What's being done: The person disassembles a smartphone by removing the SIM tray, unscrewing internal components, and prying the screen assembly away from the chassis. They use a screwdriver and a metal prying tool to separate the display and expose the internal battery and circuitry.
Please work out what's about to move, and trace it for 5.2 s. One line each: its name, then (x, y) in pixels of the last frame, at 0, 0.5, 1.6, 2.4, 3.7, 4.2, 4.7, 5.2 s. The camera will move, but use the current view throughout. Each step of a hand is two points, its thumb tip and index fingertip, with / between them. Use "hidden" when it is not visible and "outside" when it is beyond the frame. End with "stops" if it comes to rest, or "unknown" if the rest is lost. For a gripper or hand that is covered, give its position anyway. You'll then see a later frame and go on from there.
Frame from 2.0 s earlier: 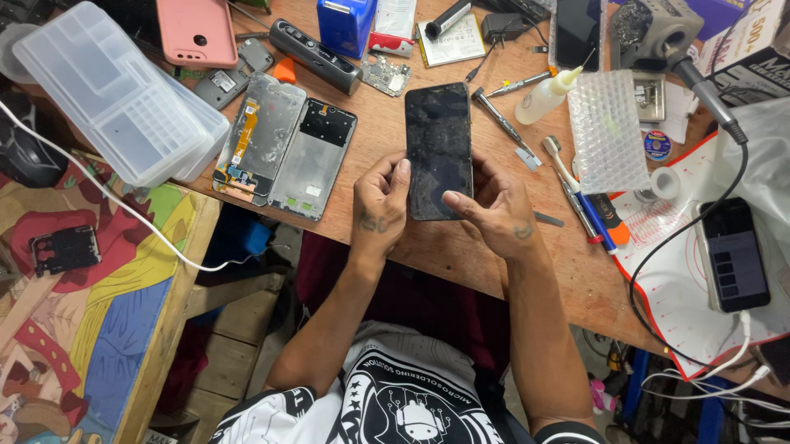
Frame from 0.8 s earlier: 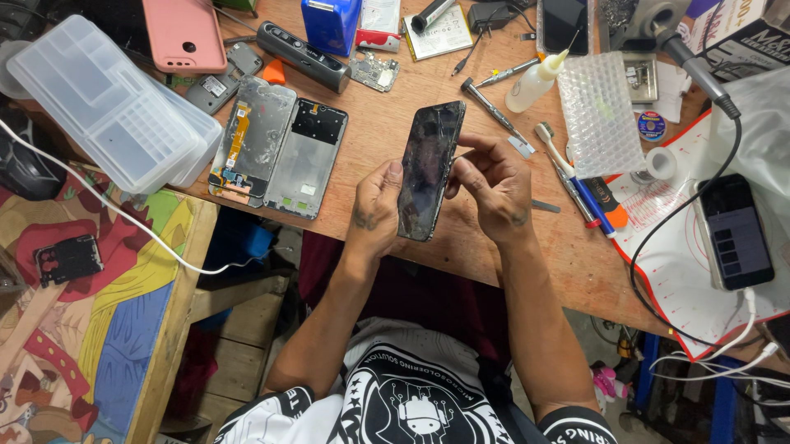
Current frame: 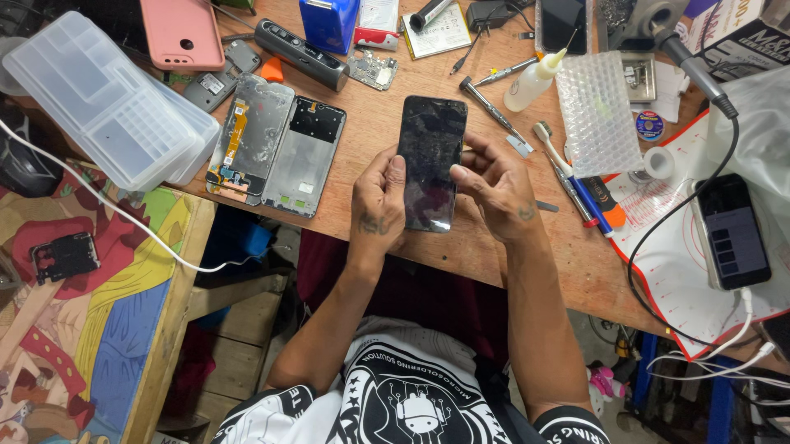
black smartphone (screen and internals): (431, 163) (448, 152) (454, 145) (450, 147) (441, 147) (440, 148) (419, 138) (408, 136)
left hand: (400, 154)/(417, 142) (437, 214)/(433, 151) (434, 221)/(432, 163) (442, 206)/(443, 165) (443, 175)/(438, 150) (442, 173)/(432, 150) (443, 156)/(399, 112) (445, 149)/(398, 119)
right hand: (453, 171)/(455, 136) (437, 168)/(445, 117) (427, 177)/(468, 106) (437, 168)/(454, 121) (475, 146)/(444, 127) (480, 152)/(449, 133) (434, 192)/(436, 141) (445, 203)/(447, 149)

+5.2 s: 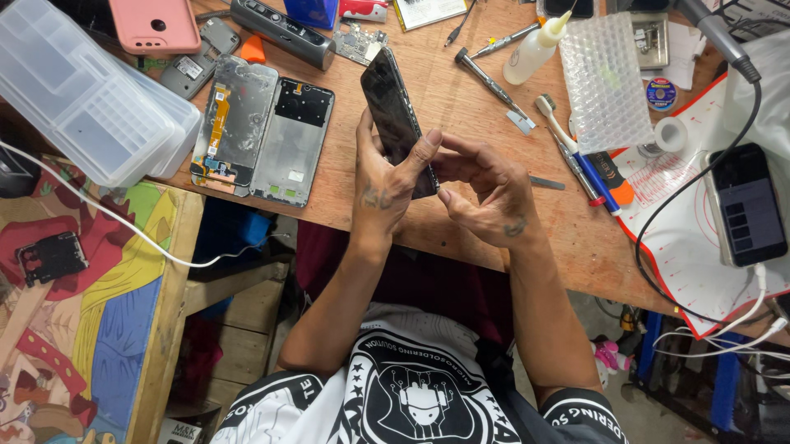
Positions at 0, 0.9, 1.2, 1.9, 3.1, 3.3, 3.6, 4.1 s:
black smartphone (screen and internals): (397, 121) (408, 114) (406, 112) (406, 105) (439, 110) (443, 112) (444, 114) (445, 122)
left hand: (437, 135)/(387, 101) (450, 165)/(360, 94) (441, 166)/(360, 94) (447, 158)/(370, 71) (433, 199)/(429, 119) (433, 205)/(429, 121) (429, 204)/(426, 121) (441, 205)/(427, 123)
right hand: (439, 192)/(440, 134) (448, 178)/(459, 113) (442, 176)/(457, 102) (452, 175)/(449, 133) (440, 176)/(450, 144) (440, 179)/(453, 144) (437, 184)/(450, 143) (437, 194)/(456, 144)

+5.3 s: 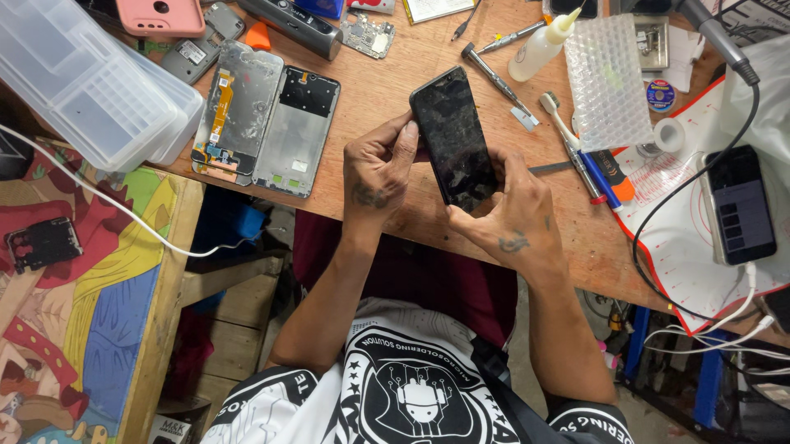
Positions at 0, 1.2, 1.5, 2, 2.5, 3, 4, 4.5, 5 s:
black smartphone (screen and internals): (454, 139) (462, 169) (458, 169) (461, 170) (448, 145) (444, 151) (471, 169) (466, 163) (474, 170)
left hand: (413, 123)/(424, 105) (472, 191)/(446, 105) (469, 186)/(443, 111) (474, 190)/(455, 105) (463, 167)/(431, 119) (476, 176)/(424, 106) (481, 216)/(449, 127) (506, 197)/(436, 116) (439, 151)/(455, 148)
right hand: (449, 205)/(484, 153) (471, 234)/(461, 184) (468, 230)/(466, 186) (470, 235)/(466, 181) (442, 215)/(490, 157) (496, 194)/(503, 170) (521, 132)/(513, 112) (490, 150)/(489, 143) (502, 139)/(500, 141)

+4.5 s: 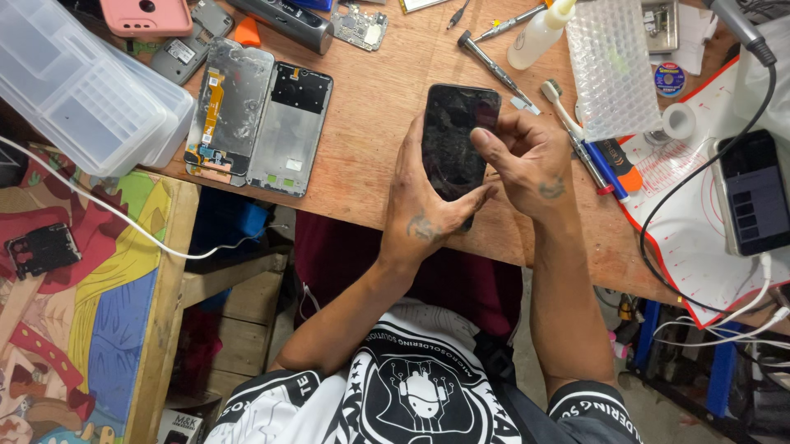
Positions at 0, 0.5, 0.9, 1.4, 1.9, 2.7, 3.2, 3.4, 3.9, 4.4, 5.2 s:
black smartphone (screen and internals): (458, 153) (467, 160) (470, 159) (469, 152) (467, 157) (478, 147) (480, 146) (498, 141) (527, 141) (548, 155) (522, 172)
small SIM tray: hidden hidden hidden (433, 110) (427, 118) (400, 120) stops
left hand: (500, 187)/(423, 104) (430, 141)/(447, 136) (429, 142)/(446, 137) (434, 139)/(446, 125) (422, 109)/(426, 123) (381, 88)/(390, 83) (433, 145)/(451, 148) (431, 141)/(449, 142) (433, 148)/(438, 123) (434, 172)/(423, 140) (484, 198)/(478, 193)
right hand: (483, 137)/(482, 131) (495, 125)/(493, 127) (497, 120)/(506, 130) (498, 115)/(493, 114) (491, 117)/(488, 119) (509, 106)/(501, 107) (515, 102)/(501, 103) (536, 102)/(519, 98) (569, 98)/(542, 98) (573, 108)/(498, 94) (539, 102)/(471, 99)

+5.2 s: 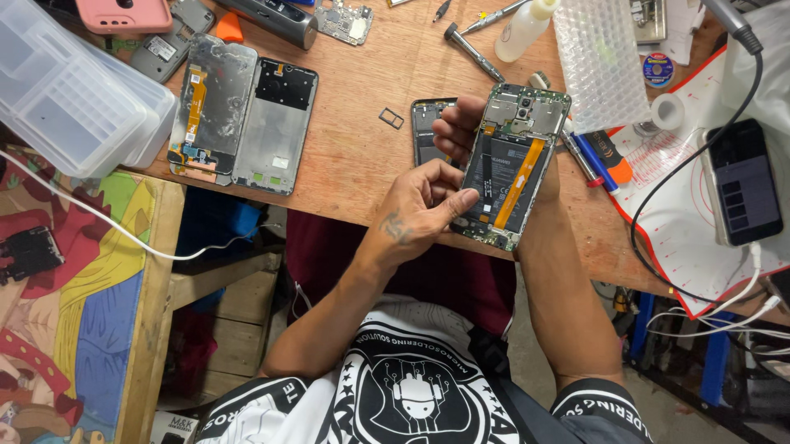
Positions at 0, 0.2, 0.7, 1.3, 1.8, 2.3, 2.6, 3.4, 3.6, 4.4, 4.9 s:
black smartphone (screen and internals): (512, 166) (488, 154) (448, 142) (430, 158) (440, 158) (442, 162) (440, 163) (442, 162) (444, 159) (450, 144) (450, 150)
left hand: (475, 193)/(469, 188) (456, 186)/(452, 180) (425, 166)/(429, 166) (415, 154)/(420, 145) (404, 148)/(403, 139) (417, 155)/(410, 142) (415, 159)/(407, 141) (411, 153)/(409, 147) (426, 159)/(410, 138) (419, 132)/(420, 124) (415, 133)/(424, 125)
right hand: (529, 95)/(460, 93) (535, 84)/(480, 92) (466, 134)/(455, 105) (444, 150)/(436, 126) (457, 150)/(447, 125) (454, 151)/(441, 129) (455, 156)/(441, 132) (454, 152)/(440, 127) (458, 153)/(443, 128) (464, 142)/(455, 115) (460, 142)/(444, 115)

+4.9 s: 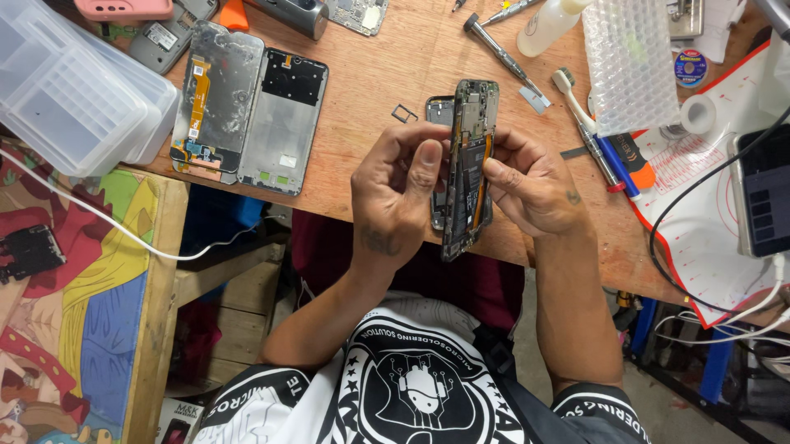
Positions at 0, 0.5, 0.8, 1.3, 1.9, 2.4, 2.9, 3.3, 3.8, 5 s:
black smartphone (screen and internals): (470, 168) (464, 154) (464, 148) (473, 147) (440, 177) (403, 169) (376, 171) (350, 165) (343, 162) (408, 202)
small SIM tray: (404, 115) (404, 115) (404, 115) (404, 115) (404, 115) (404, 115) (404, 115) (404, 115) (400, 126) (531, 106)
metal screwdriver with red cap: (595, 154) (595, 154) (595, 154) (595, 154) (595, 154) (588, 156) (530, 169) (477, 142) (409, 102) (492, 210)
left hand: (435, 152)/(444, 141) (414, 171)/(427, 158) outside outside (438, 179)/(454, 164) (407, 171)/(423, 149) (379, 168)/(393, 147) (354, 162)/(366, 139) (347, 160)/(351, 132) (407, 200)/(430, 179)
right hand: (481, 157)/(464, 125) (484, 148)/(473, 114) (489, 150)/(480, 117) (498, 150)/(491, 115) (484, 182)/(488, 144) (587, 167)/(601, 159) (529, 176)/(539, 166) (467, 147)/(473, 128) (403, 125)/(412, 117) (475, 207)/(494, 213)

